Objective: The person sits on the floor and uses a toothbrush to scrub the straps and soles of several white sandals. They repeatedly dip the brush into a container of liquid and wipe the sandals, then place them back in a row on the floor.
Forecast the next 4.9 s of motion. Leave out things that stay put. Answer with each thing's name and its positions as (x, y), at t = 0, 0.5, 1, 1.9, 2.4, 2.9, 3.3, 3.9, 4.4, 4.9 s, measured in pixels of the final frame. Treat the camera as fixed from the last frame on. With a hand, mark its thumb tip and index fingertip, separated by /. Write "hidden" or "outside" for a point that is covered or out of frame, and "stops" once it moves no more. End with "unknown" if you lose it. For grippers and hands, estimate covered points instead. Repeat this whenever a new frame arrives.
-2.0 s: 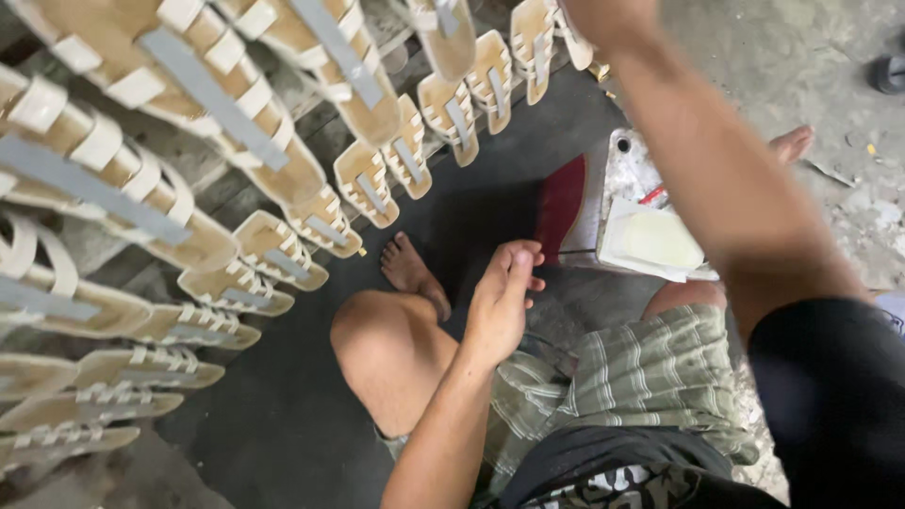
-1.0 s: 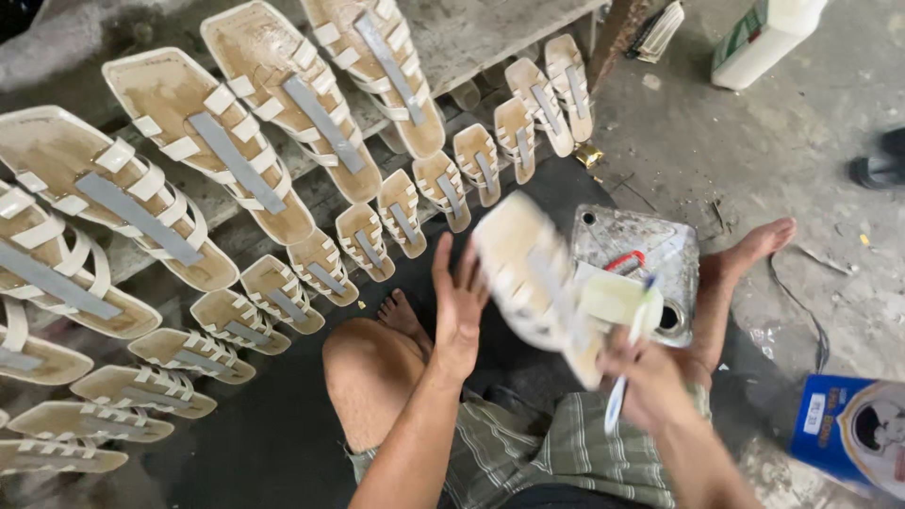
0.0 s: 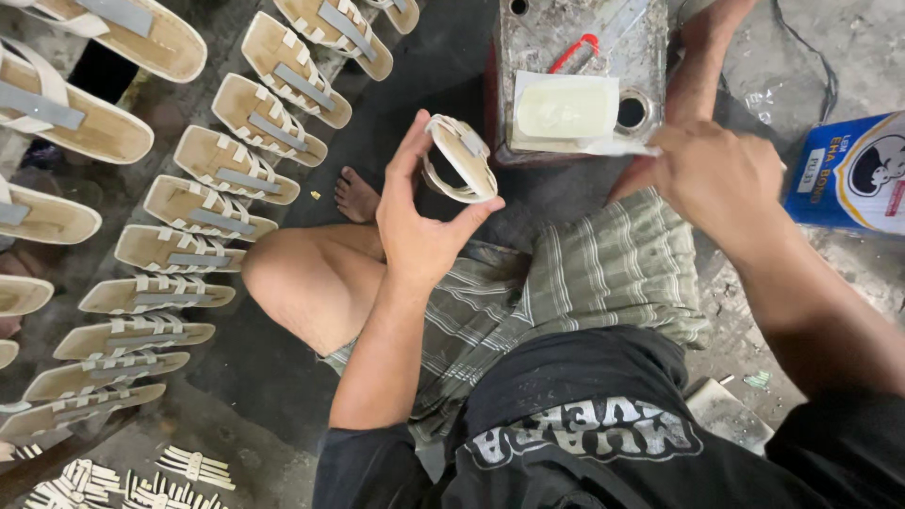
white strappy sandal with tan sole: (461, 160) (502, 160) (501, 165) (519, 202) (520, 213) (530, 223) (534, 252) (510, 265) stops
white and blue toothbrush: (643, 150) (568, 202) (568, 211) (573, 225) (574, 227) (579, 228) (576, 219) (575, 211) (578, 220) (581, 227)
left hand: (501, 204)/(429, 129) (530, 239)/(506, 200) (530, 240)/(504, 202) (535, 268)/(501, 200) (537, 277)/(498, 188) (536, 287)/(507, 176) (528, 289)/(512, 178) (485, 234)/(504, 175) (480, 224)/(496, 169) (480, 222)/(501, 166)
right hand: (662, 156)/(653, 145) (575, 213)/(577, 196) (576, 218)/(581, 204) (581, 230)/(586, 218) (579, 231)/(583, 219) (585, 228)/(592, 218) (583, 214)/(590, 209) (582, 209)/(586, 202) (595, 218)/(595, 210) (591, 224)/(596, 219)

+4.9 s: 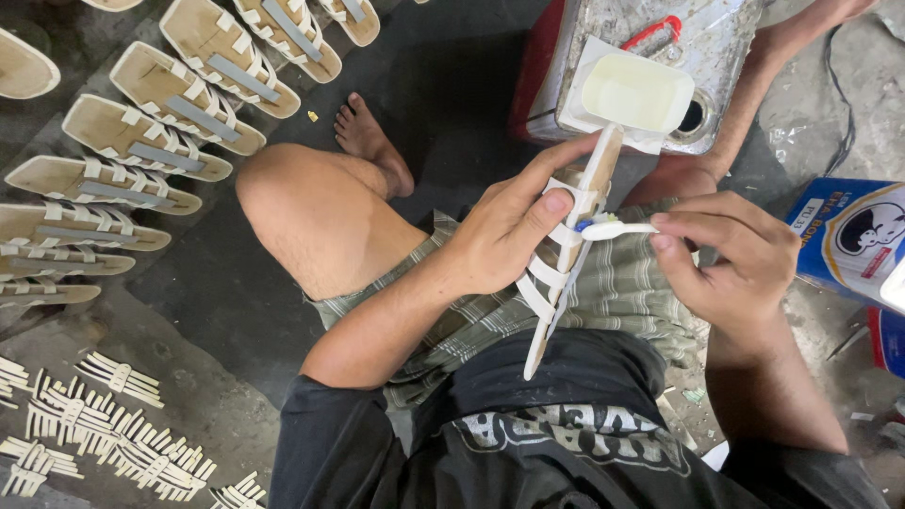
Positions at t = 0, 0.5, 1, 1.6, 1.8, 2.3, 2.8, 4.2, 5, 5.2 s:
white strappy sandal with tan sole: (568, 250) (560, 261) (538, 231) (547, 204) (558, 221) (580, 237) (582, 242) (592, 244) (580, 227) (584, 231)
white and blue toothbrush: (648, 228) (627, 236) (605, 226) (686, 108) (687, 172) (647, 205) (649, 208) (653, 247) (659, 271) (664, 271)
left hand: (562, 195)/(590, 138) (539, 184)/(583, 147) (495, 129)/(555, 120) (513, 126)/(556, 104) (536, 153)/(550, 104) (570, 186)/(580, 123) (571, 193)/(579, 127) (586, 270)/(575, 136) (581, 254)/(551, 121) (581, 259)/(556, 128)
right hand: (658, 227)/(669, 223) (641, 233)/(646, 223) (622, 236)/(621, 224) (693, 112)/(699, 116) (704, 174)/(705, 166) (650, 207)/(665, 198) (654, 209)/(670, 203) (658, 244)/(674, 234) (667, 271)/(677, 259) (667, 266)/(678, 255)

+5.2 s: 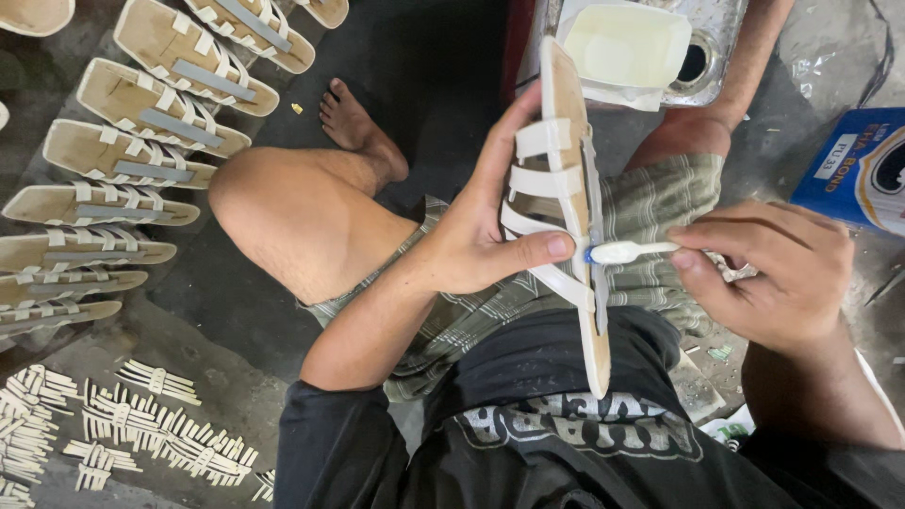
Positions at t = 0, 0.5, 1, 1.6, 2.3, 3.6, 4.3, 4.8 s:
white strappy sandal with tan sole: (570, 215) (541, 200) (515, 117) (528, 62) (532, 69) (556, 106) (543, 115) (532, 97)
white and blue toothbrush: (667, 247) (631, 275) (719, 214) (681, 116) (704, 137) (649, 203) (632, 221) (630, 311)
left hand: (568, 247)/(529, 101) (535, 242)/(499, 81) (502, 174)/(423, 29) (518, 158)/(546, 106) (526, 163)/(545, 122) (554, 193)/(567, 163) (538, 178)/(558, 156) (534, 154)/(564, 143)
right hand: (670, 241)/(682, 229) (636, 272)/(637, 256) (622, 258)/(609, 223) (696, 121)/(690, 104) (721, 151)/(717, 133) (657, 204)/(665, 189) (634, 229)/(643, 215) (597, 226)/(637, 223)

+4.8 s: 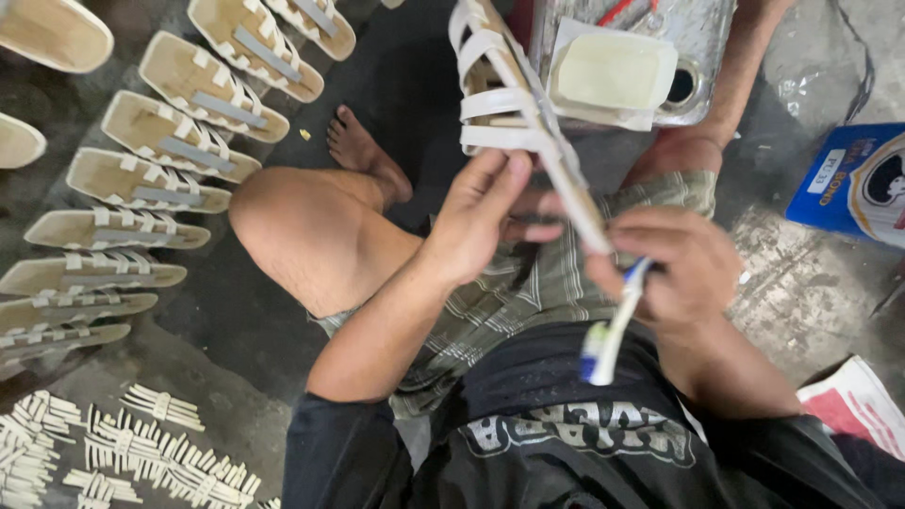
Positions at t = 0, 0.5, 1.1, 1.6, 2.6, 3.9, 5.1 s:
white strappy sandal with tan sole: (526, 116) (561, 130) (522, 118) (550, 141) (577, 193) (558, 224) (546, 215)
white and blue toothbrush: (621, 314) (768, 192) (666, 100) (602, 244) (619, 208) (636, 188) (625, 208)
left hand: (528, 167)/(556, 158) (565, 172)/(552, 135) (540, 167)/(502, 135) (549, 202)/(535, 212) (564, 234)/(553, 180) (545, 235)/(558, 156) (532, 206)/(542, 132)
right hand: (588, 235)/(625, 231) (666, 175)/(693, 161) (682, 109)/(677, 104) (617, 247)/(613, 230) (626, 220)/(633, 206) (646, 189)/(657, 183) (636, 208)/(642, 201)

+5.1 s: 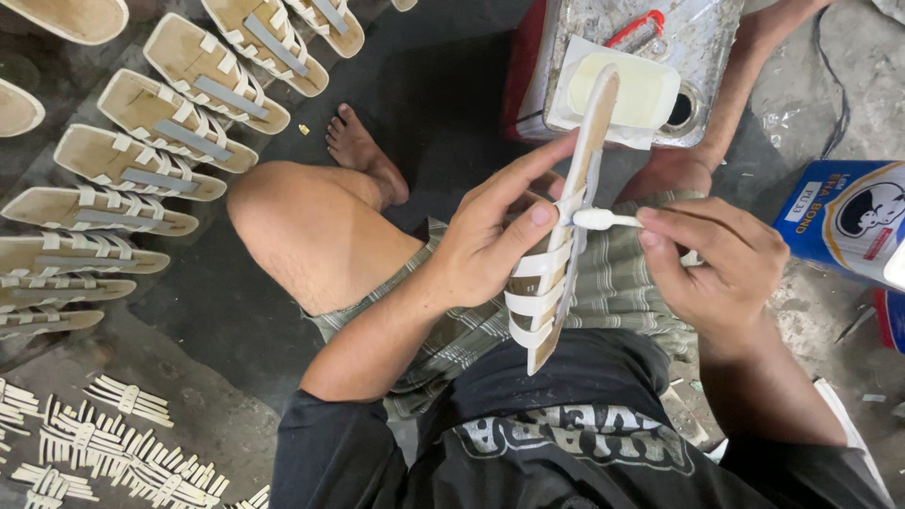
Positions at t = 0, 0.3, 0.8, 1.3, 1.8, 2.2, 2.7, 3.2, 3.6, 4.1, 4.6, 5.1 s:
white strappy sandal with tan sole: (566, 222) (568, 221) (571, 216) (531, 172) (570, 179) (576, 187) (576, 186) (575, 184) (570, 187) (543, 152) (558, 155) (562, 163)
white and blue toothbrush: (636, 221) (638, 221) (637, 247) (656, 95) (671, 209) (629, 223) (632, 237) (625, 238) (637, 261) (657, 98) (621, 229) (625, 224)
left hand: (553, 211)/(566, 139) (558, 210)/(565, 142) (561, 212)/(570, 144) (471, 126)/(523, 146) (544, 215)/(548, 207) (554, 229)/(561, 214) (552, 230)/(556, 216) (551, 225)/(555, 214) (542, 209)/(548, 201) (517, 187)/(523, 152) (540, 219)/(546, 168) (546, 226)/(549, 173)
right hand: (646, 221)/(655, 214) (646, 221)/(655, 220) (651, 247)/(655, 236) (668, 98)/(663, 90) (671, 214)/(678, 201) (637, 227)/(647, 218) (637, 236)/(646, 226) (629, 239)/(639, 231) (644, 264)/(648, 252) (671, 101)/(669, 101) (630, 236)/(631, 220) (633, 224)/(643, 216)

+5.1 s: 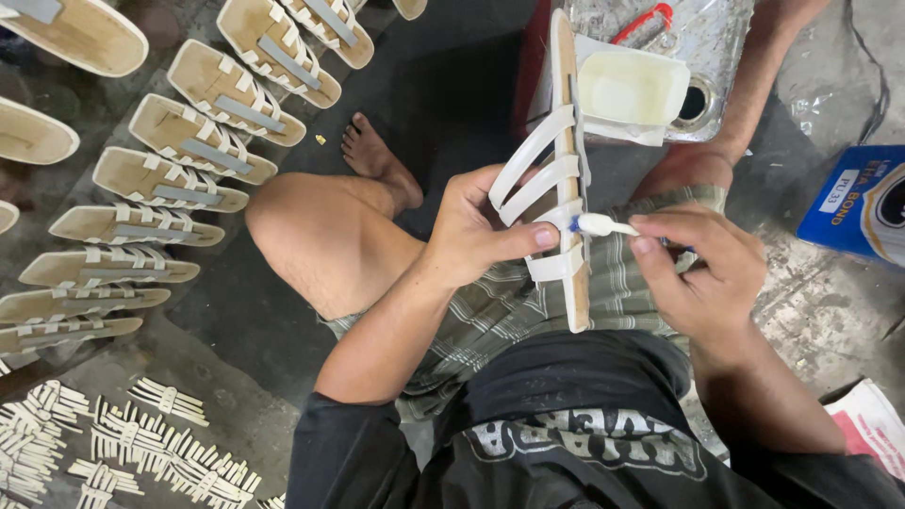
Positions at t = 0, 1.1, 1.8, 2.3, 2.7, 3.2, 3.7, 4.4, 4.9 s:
white strappy sandal with tan sole: (564, 173) (511, 242) hidden hidden outside hidden hidden hidden hidden
white and blue toothbrush: (632, 230) (564, 283) hidden hidden hidden outside (656, 135) (656, 211) (630, 220)
white strappy sandal with tan sole: hidden hidden hidden hidden hidden outside (461, 165) (548, 163) (547, 159)
left hand: (550, 237)/(552, 183) (466, 154)/(535, 178) (478, 142)/(493, 123) (478, 139)/(495, 123) (502, 162)/(499, 139) (421, 196)/(383, 88) (419, 165)/(398, 75) (555, 233)/(526, 183) (551, 234)/(560, 233)
right hand: (641, 230)/(650, 222) (575, 273)/(590, 231) unknown

